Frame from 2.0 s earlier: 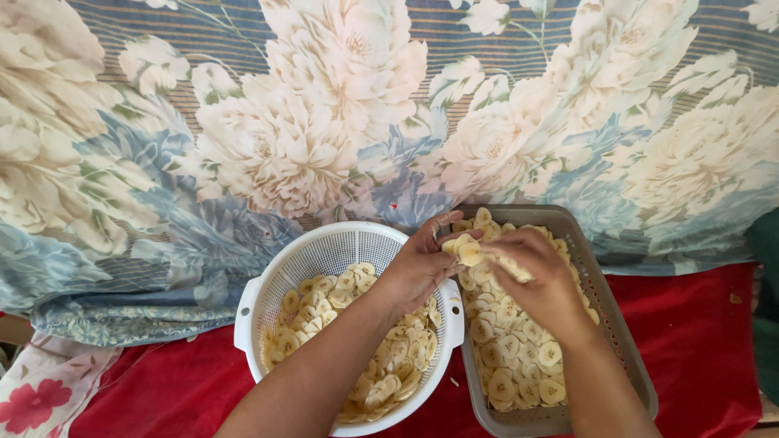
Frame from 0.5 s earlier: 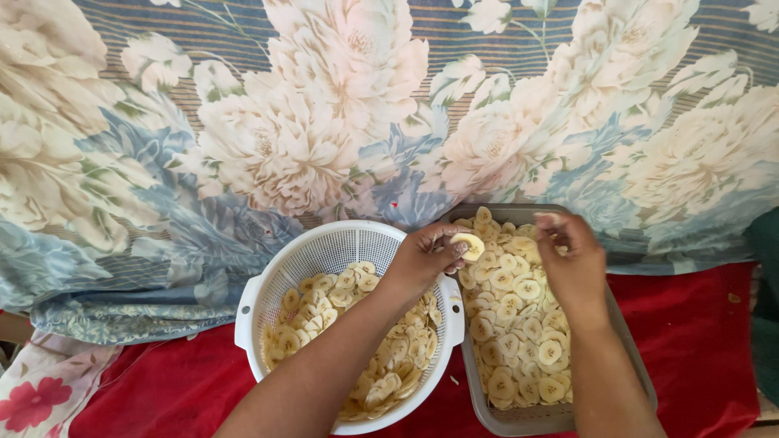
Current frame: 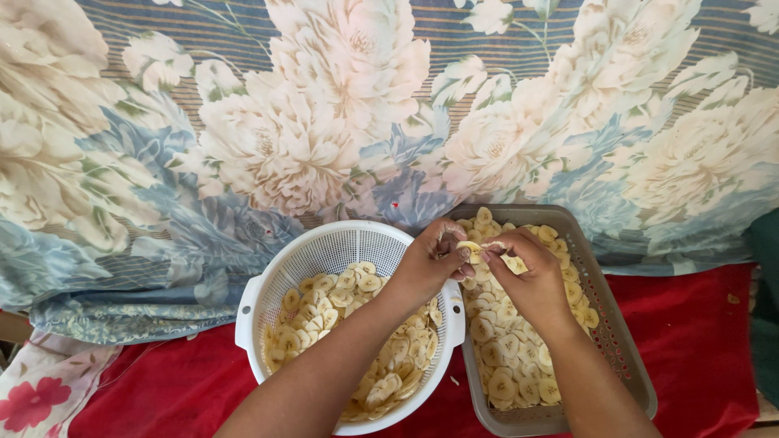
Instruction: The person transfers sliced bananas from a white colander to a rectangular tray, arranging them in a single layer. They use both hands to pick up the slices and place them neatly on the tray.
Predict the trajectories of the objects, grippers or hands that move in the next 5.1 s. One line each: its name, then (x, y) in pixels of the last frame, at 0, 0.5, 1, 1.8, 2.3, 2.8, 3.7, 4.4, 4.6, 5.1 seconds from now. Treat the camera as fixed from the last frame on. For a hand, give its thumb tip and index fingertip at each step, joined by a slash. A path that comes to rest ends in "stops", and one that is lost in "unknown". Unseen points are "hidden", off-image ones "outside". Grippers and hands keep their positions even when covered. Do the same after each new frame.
bunch of banana slices: hidden hidden hidden hidden hidden hidden (400, 257) (451, 282) (453, 278) (461, 295)
left hand: (464, 251)/(463, 240) (467, 262)/(476, 244) (417, 235)/(428, 207) (391, 285)/(389, 279) (382, 292)/(384, 281) (390, 299)/(390, 282) (394, 258)/(405, 232) (448, 257)/(462, 260) (449, 248)/(468, 261) (463, 269)/(475, 279)
right hand: (486, 255)/(488, 245) (495, 256)/(499, 248) (534, 229)/(536, 218) (524, 230)/(525, 220) (520, 231)/(520, 221) (518, 233)/(518, 223) (492, 250)/(490, 235) (472, 260)/(467, 244) (525, 230)/(526, 226) (485, 255)/(476, 248)

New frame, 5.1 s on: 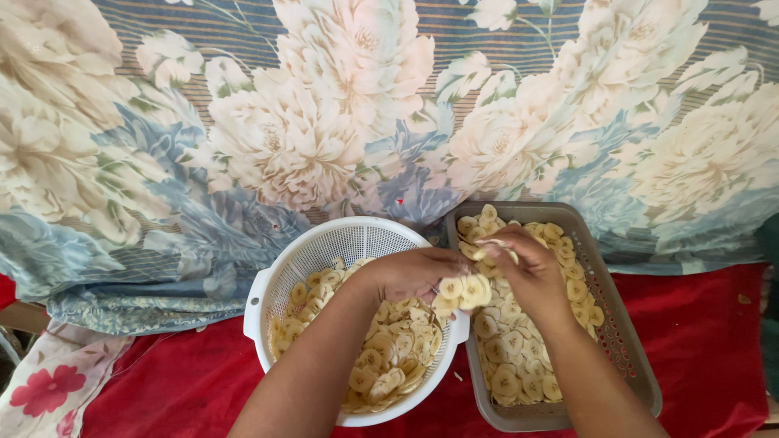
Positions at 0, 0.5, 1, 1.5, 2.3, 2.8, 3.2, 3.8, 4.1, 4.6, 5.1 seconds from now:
bunch of banana slices: (463, 292) (451, 237) (460, 246) (455, 234) (454, 221) (460, 221) (462, 218) (465, 221) (468, 223) (462, 222) (463, 219)
left hand: (465, 266)/(476, 277) (437, 226)/(456, 223) (449, 254)/(468, 233) (460, 249)/(458, 224) (445, 225)/(454, 204) (453, 251)/(461, 211) (455, 250)/(463, 207) (457, 255)/(464, 206) (468, 258)/(469, 212) (457, 241)/(460, 204) (462, 246)/(464, 199)
right hand: (486, 253)/(478, 246) (462, 271)/(453, 253) (498, 238)/(495, 222) (485, 245)/(483, 229) (530, 226)/(533, 221) (467, 265)/(460, 245) (470, 266)/(461, 240) (480, 259)/(476, 234) (473, 261)/(475, 232) (524, 234)/(527, 229) (478, 252)/(482, 242)

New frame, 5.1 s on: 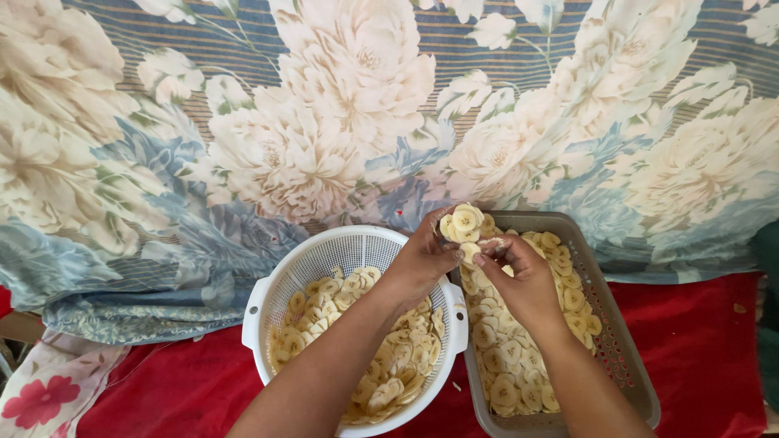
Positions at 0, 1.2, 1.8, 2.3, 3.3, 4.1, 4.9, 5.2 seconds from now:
bunch of banana slices: (463, 227) (472, 246) (468, 249) (473, 251) (481, 261) (473, 260) (467, 252) (470, 251)
left hand: (462, 255)/(464, 208) (462, 246)/(473, 233) (461, 246)/(472, 241) (463, 247)/(474, 241) (473, 266)/(482, 250) (467, 266)/(475, 248) (454, 248)/(469, 234) (463, 262)/(471, 236)
right hand: (478, 260)/(482, 250) (531, 236)/(529, 230) (484, 259)/(483, 239) (503, 251)/(500, 240) (508, 254)/(508, 243) (521, 246)/(519, 241) (505, 261)/(507, 249) (485, 272)/(480, 256)

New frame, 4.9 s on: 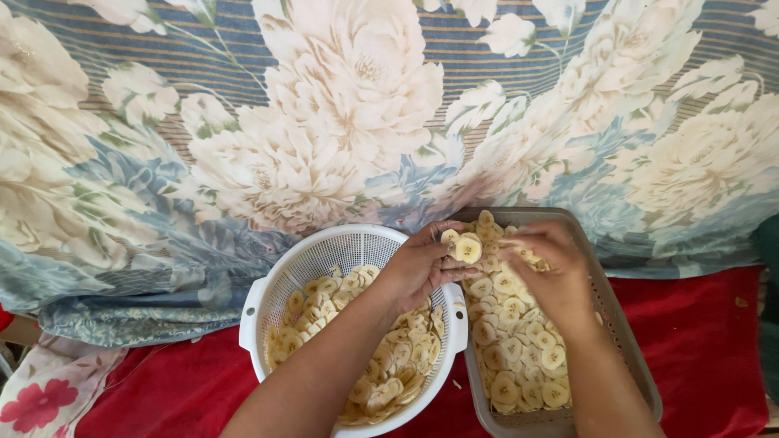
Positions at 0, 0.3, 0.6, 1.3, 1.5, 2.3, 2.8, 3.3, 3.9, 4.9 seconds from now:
left hand: (449, 243)/(464, 227) (458, 257)/(466, 229) (462, 259)/(469, 230) (457, 254)/(468, 226) (458, 254)/(467, 229) (469, 264)/(477, 241) (466, 258)/(469, 247) (462, 254)/(467, 241) (465, 270)/(456, 258) (454, 253)/(463, 242)
right hand: (502, 256)/(504, 243) (481, 267)/(476, 251) (490, 255)/(489, 246) (484, 265)/(479, 248) (507, 243)/(503, 234) (529, 240)/(531, 233) (497, 255)/(495, 243) (522, 250)/(524, 242) (468, 258)/(476, 242) (543, 229)/(546, 230)

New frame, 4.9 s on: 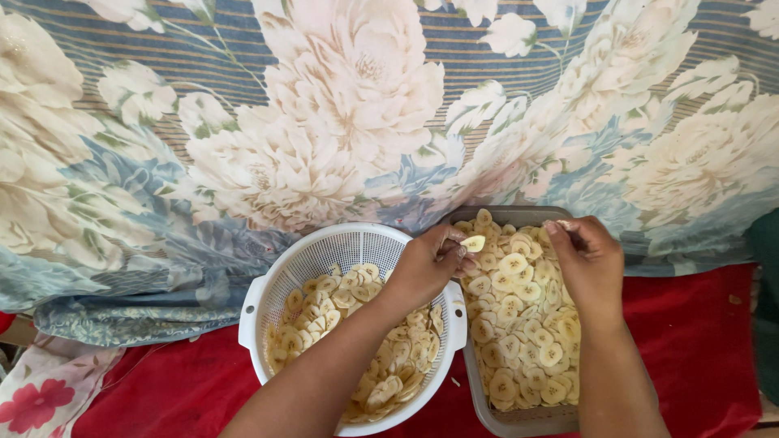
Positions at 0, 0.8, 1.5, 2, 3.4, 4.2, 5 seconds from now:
bunch of banana slices: hidden hidden hidden hidden hidden (374, 292) (469, 250)
left hand: (456, 251)/(466, 240) (422, 351)/(414, 305) (396, 289)/(398, 274) (353, 292)/(353, 281) (334, 307)/(353, 280) (378, 313)/(370, 285) (459, 245)/(465, 234)
right hand: (545, 227)/(548, 227) (556, 233)/(551, 240) (530, 245)/(529, 243) (527, 246)/(527, 244) (520, 254)/(521, 251) (515, 255)/(518, 252) (483, 272)/(484, 246)

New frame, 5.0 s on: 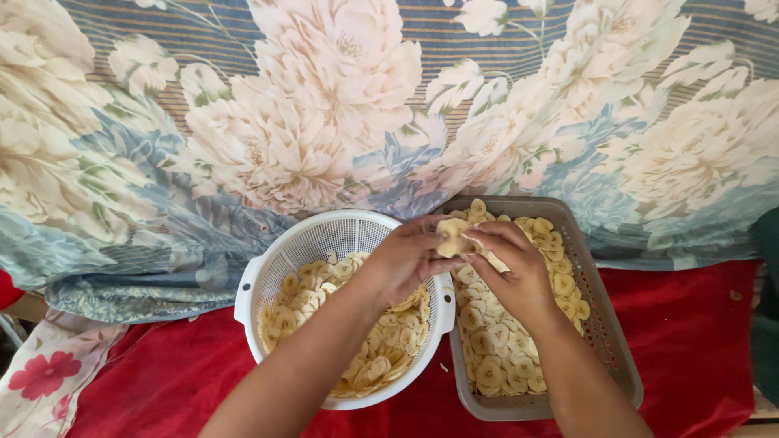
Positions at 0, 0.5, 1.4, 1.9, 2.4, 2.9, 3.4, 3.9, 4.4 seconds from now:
left hand: (445, 232)/(454, 223) (457, 244)/(468, 221) (457, 245)/(464, 223) (448, 236)/(463, 218) (460, 246)/(466, 225) (460, 245)/(464, 222) (461, 245)/(464, 223) (434, 225)/(452, 207) (441, 233)/(458, 211)
right hand: (467, 259)/(467, 232) (492, 236)/(490, 224) (472, 264)/(469, 239) (526, 235)/(526, 219) (500, 239)/(498, 223) (476, 256)/(474, 234) (521, 235)/(521, 221) (499, 241)/(505, 230) (516, 233)/(515, 228)

